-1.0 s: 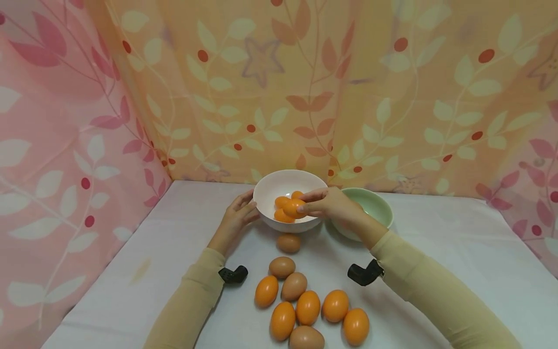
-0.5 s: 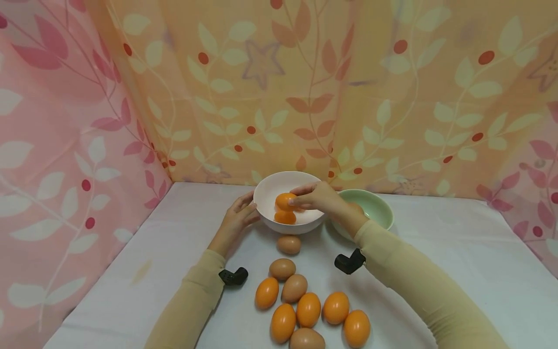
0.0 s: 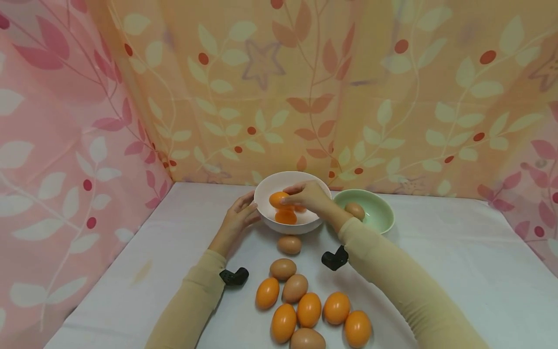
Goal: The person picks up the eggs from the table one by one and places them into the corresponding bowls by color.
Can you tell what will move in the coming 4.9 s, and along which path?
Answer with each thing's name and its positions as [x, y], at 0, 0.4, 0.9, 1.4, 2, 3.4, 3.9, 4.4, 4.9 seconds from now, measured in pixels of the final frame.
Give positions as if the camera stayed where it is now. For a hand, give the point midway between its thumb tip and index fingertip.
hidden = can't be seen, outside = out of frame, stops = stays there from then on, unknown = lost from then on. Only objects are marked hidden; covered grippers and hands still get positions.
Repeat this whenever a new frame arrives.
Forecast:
orange egg: [279, 200] [276, 203] [274, 203] [275, 208] [278, 213] [282, 214] stops
right hand: [280, 197] [277, 200] [275, 201] [274, 206] [276, 210] [288, 211] [299, 227] [303, 244] [302, 267]

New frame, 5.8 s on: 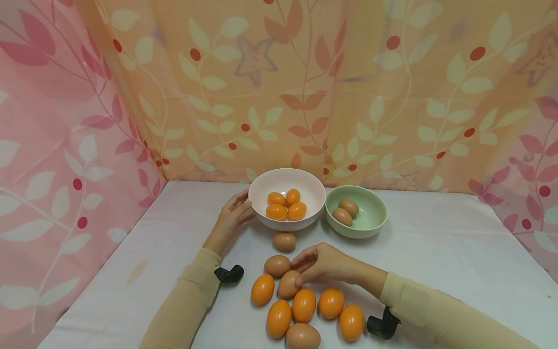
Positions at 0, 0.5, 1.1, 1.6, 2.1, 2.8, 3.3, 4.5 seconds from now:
brown egg: [289, 284] [289, 285] [290, 286] [289, 285] [300, 262] [324, 234] [341, 212] [344, 201]
right hand: [292, 277] [292, 280] [290, 281] [290, 280] [301, 258] [326, 229] [345, 207] [347, 195]

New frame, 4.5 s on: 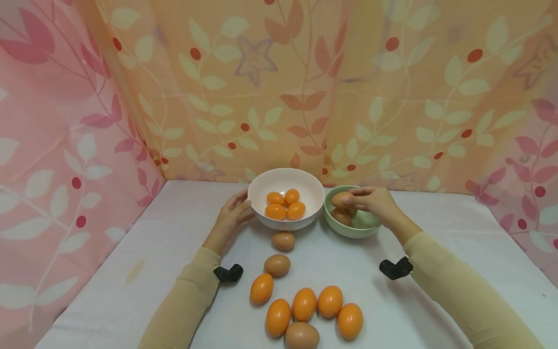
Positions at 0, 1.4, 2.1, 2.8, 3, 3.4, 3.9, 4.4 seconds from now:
brown egg: [344, 201] [338, 205] [339, 211] stops
right hand: [346, 195] [337, 200] [340, 206] [337, 202] [332, 206] [319, 221] [309, 234] [302, 241]

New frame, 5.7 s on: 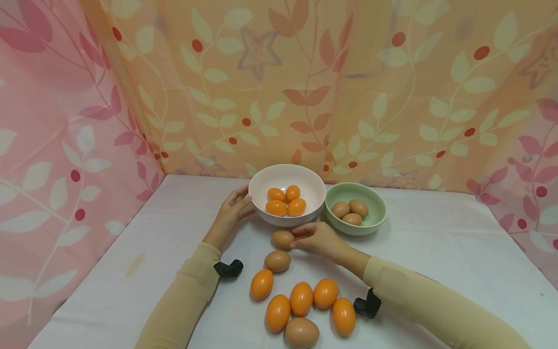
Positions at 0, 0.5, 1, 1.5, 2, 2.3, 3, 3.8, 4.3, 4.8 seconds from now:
brown egg: [282, 239] [282, 240] [283, 242] [299, 236] [316, 224] [330, 214] [347, 198] stops
orange egg: [325, 294] [321, 289] [318, 287] [336, 300] stops
right hand: [291, 239] [285, 241] [285, 241] [302, 235] [321, 223] [334, 212] [351, 197] [353, 193] stops

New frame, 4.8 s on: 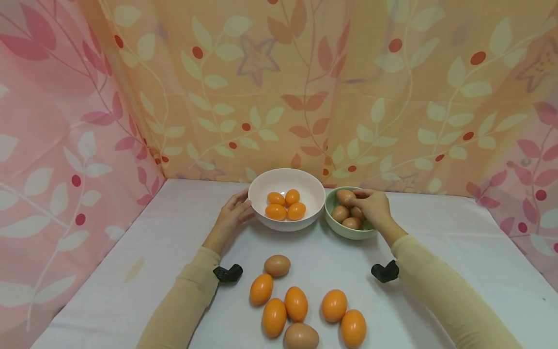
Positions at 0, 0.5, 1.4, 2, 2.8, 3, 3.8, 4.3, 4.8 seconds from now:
right hand: [350, 195] [347, 198] [349, 204] [347, 244] [341, 268] [338, 273] [334, 288] [332, 298] [332, 304]

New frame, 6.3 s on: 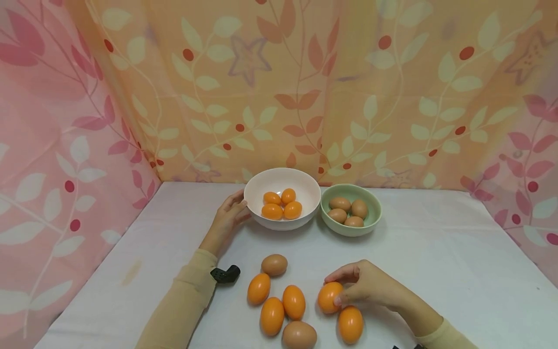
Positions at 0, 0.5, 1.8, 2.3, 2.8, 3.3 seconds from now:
orange egg: [330, 298] [333, 278] [306, 216] [300, 203] [291, 199] [286, 197]
right hand: [330, 294] [331, 273] [305, 212] [299, 198] [289, 194] [284, 193]

